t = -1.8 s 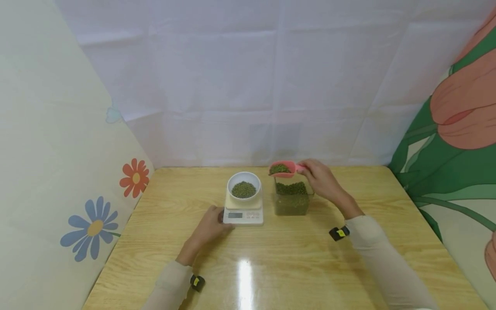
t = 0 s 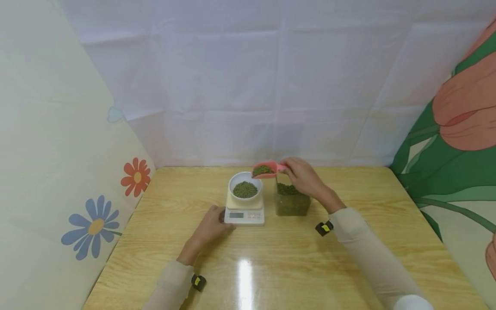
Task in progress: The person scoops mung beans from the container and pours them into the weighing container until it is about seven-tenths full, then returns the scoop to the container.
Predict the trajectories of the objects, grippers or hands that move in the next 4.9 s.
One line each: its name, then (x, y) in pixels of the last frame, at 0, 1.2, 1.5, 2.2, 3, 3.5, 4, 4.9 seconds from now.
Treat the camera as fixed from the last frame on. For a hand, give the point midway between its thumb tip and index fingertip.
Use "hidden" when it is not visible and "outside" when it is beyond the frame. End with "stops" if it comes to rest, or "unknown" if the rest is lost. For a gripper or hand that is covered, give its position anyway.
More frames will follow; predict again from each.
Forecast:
right hand: (281, 169) (276, 171) (274, 173) stops

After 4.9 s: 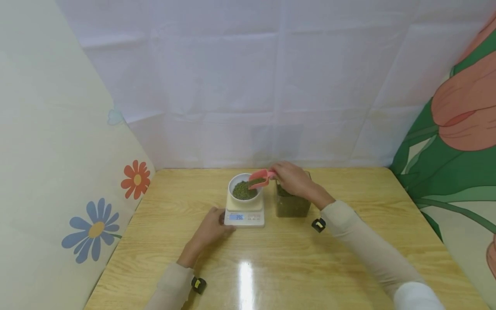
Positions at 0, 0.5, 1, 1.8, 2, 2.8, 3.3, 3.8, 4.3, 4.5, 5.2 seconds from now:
pink plastic scoop: (263, 177) (263, 177) (262, 178) (263, 178) (265, 178) (272, 177) (278, 175) (285, 174) (292, 173) (294, 173) (300, 175)
right hand: (272, 177) (272, 177) (271, 176) (273, 178) (275, 177) (282, 177) (290, 174) (297, 174) (305, 173) (306, 173) (314, 176)

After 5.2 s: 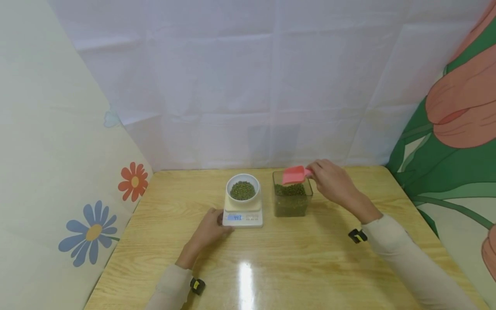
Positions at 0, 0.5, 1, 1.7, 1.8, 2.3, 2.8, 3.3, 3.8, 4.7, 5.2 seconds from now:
pink plastic scoop: (297, 175) (299, 176) (299, 179) (298, 181) (298, 181) (298, 182) (296, 183) (295, 184) (293, 185) stops
right hand: (311, 175) (312, 176) (312, 179) (308, 181) (308, 182) (307, 182) (306, 182) (305, 182) (303, 184) (301, 184) (299, 185)

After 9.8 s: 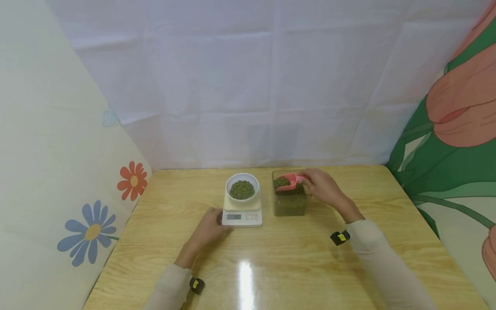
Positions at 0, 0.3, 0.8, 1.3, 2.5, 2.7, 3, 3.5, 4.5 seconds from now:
pink plastic scoop: (290, 182) (291, 181) (293, 178) (294, 178) (291, 170) (289, 170) (288, 169) (283, 168) (274, 169)
right hand: (302, 179) (302, 179) (306, 177) (307, 175) (304, 170) (302, 170) (300, 169) (297, 169) (287, 169)

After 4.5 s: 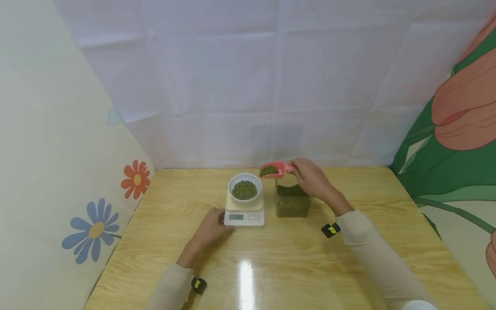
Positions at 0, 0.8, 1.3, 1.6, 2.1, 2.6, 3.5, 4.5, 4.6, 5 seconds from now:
pink plastic scoop: (277, 170) (270, 173) (268, 174) (266, 175) stops
right hand: (290, 170) (281, 173) (277, 174) (276, 175) (274, 176) stops

